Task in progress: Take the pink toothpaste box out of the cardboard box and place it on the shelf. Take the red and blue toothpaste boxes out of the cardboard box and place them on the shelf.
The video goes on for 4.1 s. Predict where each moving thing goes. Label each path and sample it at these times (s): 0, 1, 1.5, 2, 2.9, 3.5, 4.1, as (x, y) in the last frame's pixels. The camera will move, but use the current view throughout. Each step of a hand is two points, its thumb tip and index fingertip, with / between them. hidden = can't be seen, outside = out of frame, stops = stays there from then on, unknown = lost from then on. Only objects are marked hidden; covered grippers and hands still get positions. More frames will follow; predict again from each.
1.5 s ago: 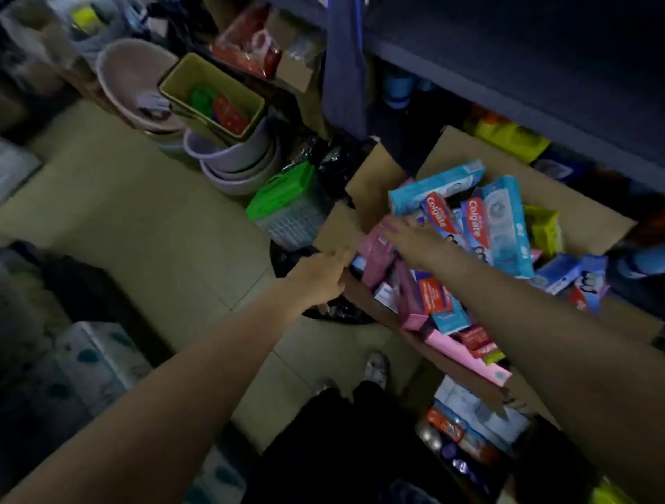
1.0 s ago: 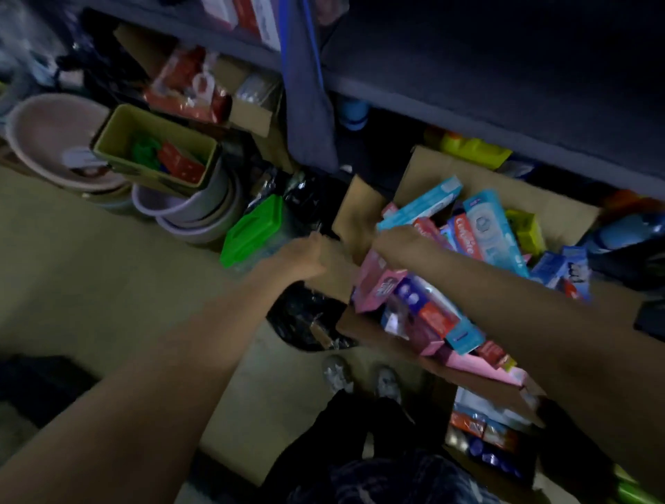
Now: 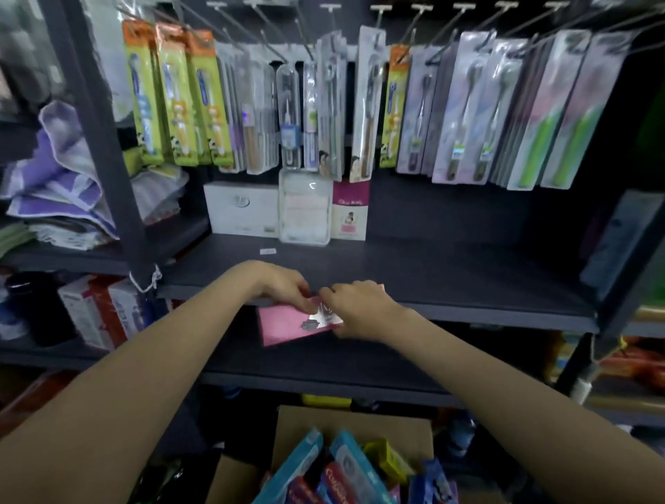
pink toothpaste box: (310, 319) (495, 246) (488, 236) (490, 232) hidden hidden (475, 235)
red and dark blue Zhonghua toothpaste box: outside outside outside outside outside outside (292, 440)
left hand: (317, 310)/(311, 305) (454, 265)/(461, 244) (450, 265)/(455, 246) (438, 264)/(442, 247) (285, 494)/(289, 478) outside (270, 439)/(280, 420)
right hand: (335, 322)/(326, 295) (500, 270)/(484, 238) (482, 255)/(480, 228) (476, 250)/(478, 220) (339, 476)/(327, 476) outside (317, 397)/(298, 381)

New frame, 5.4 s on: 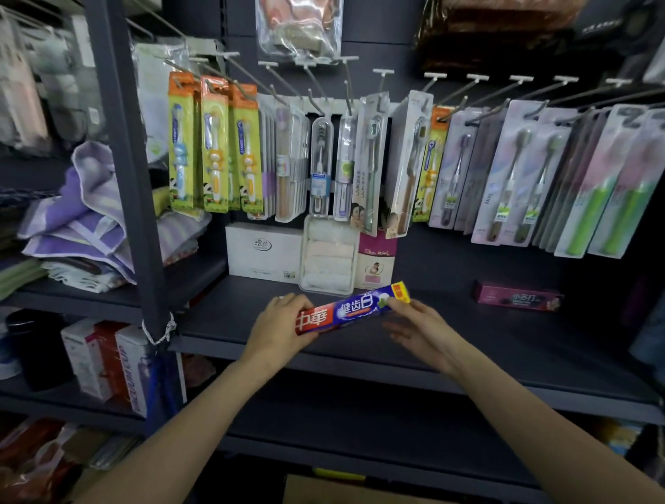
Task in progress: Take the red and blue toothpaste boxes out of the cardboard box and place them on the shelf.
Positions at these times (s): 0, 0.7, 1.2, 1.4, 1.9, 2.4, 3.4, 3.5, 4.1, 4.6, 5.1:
red and dark blue Zhonghua toothpaste box: (351, 309) (323, 318) (332, 306) (324, 309) (262, 294) (260, 303) stops
red and blue Colgate toothpaste box: outside outside outside outside outside outside outside outside (350, 325) (315, 332) (270, 327)
left hand: (319, 328)/(312, 305) (290, 334)/(294, 304) (284, 300)/(286, 292) (276, 296)/(279, 282) (219, 327)/(225, 311) (266, 423)/(281, 415) outside outside (313, 313)/(318, 301) (273, 325)/(281, 313) (249, 360)/(275, 318)
right hand: (384, 303)/(382, 300) (353, 339)/(351, 313) (364, 299)/(362, 310) (360, 309)/(360, 311) (292, 296)/(298, 294) (289, 377)/(280, 375) outside outside (372, 331)/(365, 324) (346, 334)/(346, 319) (292, 302)/(300, 292)

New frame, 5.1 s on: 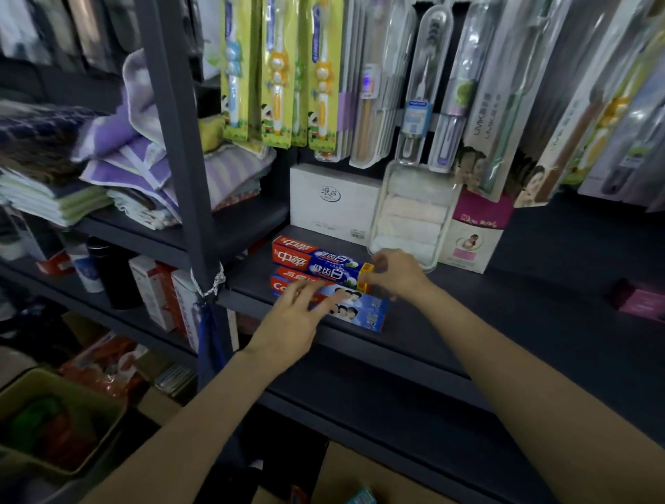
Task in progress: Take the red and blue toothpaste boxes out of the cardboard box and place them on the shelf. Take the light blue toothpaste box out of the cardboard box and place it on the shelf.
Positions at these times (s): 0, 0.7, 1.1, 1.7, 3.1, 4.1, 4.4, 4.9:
red and dark blue Zhonghua toothpaste box: (322, 264) (368, 256) (370, 250) stops
red and blue Colgate toothpaste box: (328, 299) (313, 268) (310, 265) (305, 264) (327, 244) (314, 266) stops
left hand: (300, 334)/(335, 290) (301, 292)/(335, 259) (310, 293)/(332, 253) (292, 298)/(310, 265) (267, 248)/(270, 241) (293, 331)/(310, 317) (355, 500)/(369, 485) outside
right hand: (358, 274)/(370, 262) (404, 267)/(409, 258) (352, 269)/(351, 252) (348, 283)/(348, 262) (377, 232)/(374, 242) (346, 279)/(362, 256) (369, 472)/(369, 472) outside

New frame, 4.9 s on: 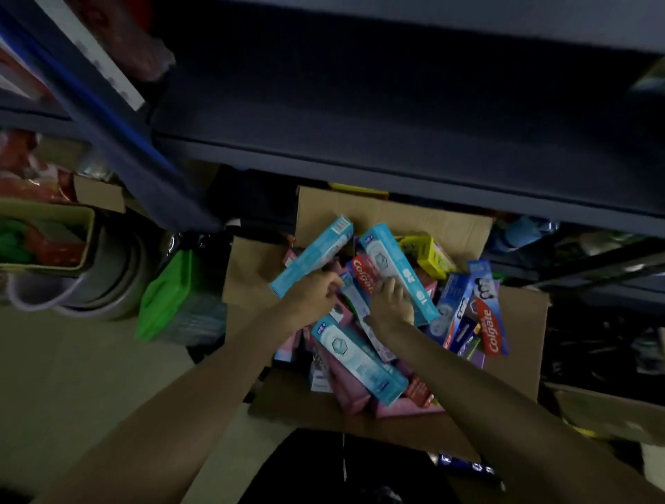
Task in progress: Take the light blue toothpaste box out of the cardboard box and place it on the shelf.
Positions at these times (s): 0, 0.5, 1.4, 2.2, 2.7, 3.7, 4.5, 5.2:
red and blue Colgate toothpaste box: (369, 281) (371, 276) outside outside outside outside outside outside
left hand: (331, 291)/(341, 281) (328, 285)/(337, 275) outside outside outside outside outside outside
right hand: (370, 306)/(387, 276) (382, 297)/(386, 268) outside outside outside outside outside outside

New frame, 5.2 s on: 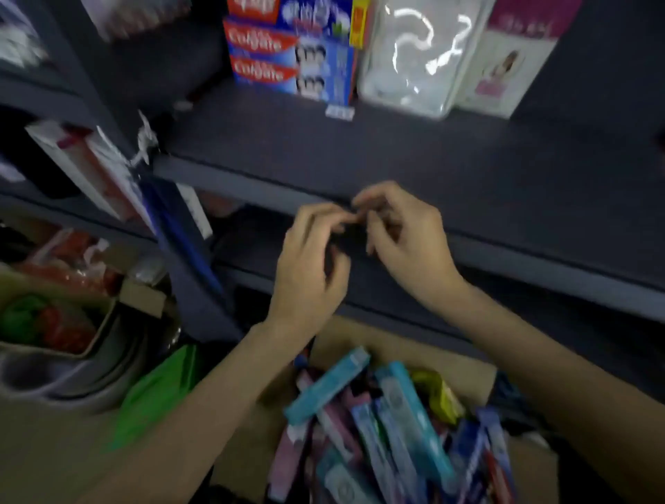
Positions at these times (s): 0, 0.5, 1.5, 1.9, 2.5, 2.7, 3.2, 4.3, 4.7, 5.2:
light blue toothpaste box: (416, 424) (416, 424) (404, 360) (411, 80) (375, 53) stops
light blue toothpaste box: (327, 386) (327, 386) (327, 386) (327, 386) (327, 386) (327, 386) (327, 386) (367, 409) (453, 228) (466, 157)
left hand: (333, 247)/(353, 214) (341, 453)/(344, 428) (414, 396)/(422, 386) (392, 85)/(402, 59) (351, 83)/(355, 68) (350, 96)/(356, 83) (333, 133)/(355, 117) (335, 419)/(339, 395) (425, 256)/(428, 235) (432, 215)/(434, 185)
right hand: (373, 213)/(354, 204) (379, 469)/(386, 458) (447, 409)/(440, 385) (434, 131)/(449, 102) (389, 60)/(399, 44) (388, 58)/(399, 47) (402, 100)/(399, 98) (357, 407)/(354, 374) outside/(595, 69) outside

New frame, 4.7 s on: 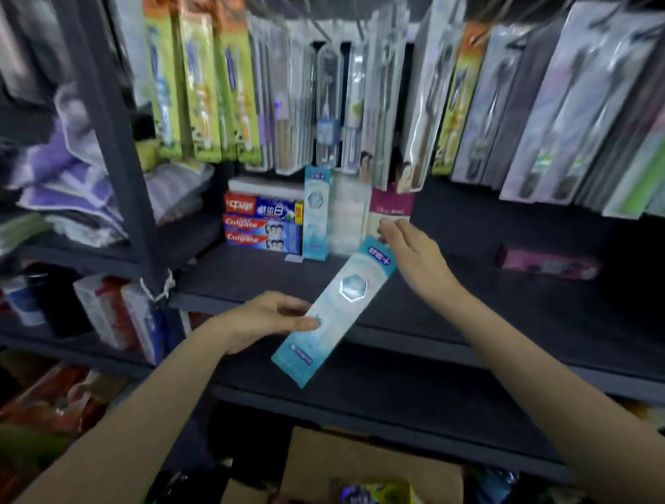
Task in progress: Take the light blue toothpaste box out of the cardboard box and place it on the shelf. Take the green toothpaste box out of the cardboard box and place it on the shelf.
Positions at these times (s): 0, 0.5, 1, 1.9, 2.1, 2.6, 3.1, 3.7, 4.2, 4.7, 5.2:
light blue toothpaste box: (335, 311) (340, 278) (343, 222) (338, 219) (339, 216) (341, 217) (338, 215) (339, 216) (334, 267) hidden hidden
left hand: (321, 325)/(328, 318) (325, 306)/(330, 292) (303, 246)/(303, 229) (327, 234)/(333, 212) (326, 233)/(328, 212) (326, 249)/(328, 224) (328, 257)/(327, 227) (330, 263)/(328, 235) (319, 422)/(329, 415) outside outside
right hand: (380, 219)/(377, 242) (367, 210)/(366, 216) (343, 231)/(350, 217) (343, 226)/(343, 215) (344, 222)/(346, 214) (343, 225)/(350, 218) (339, 227)/(350, 218) (343, 236)/(360, 227) (343, 414)/(342, 417) outside (339, 463)/(338, 495)

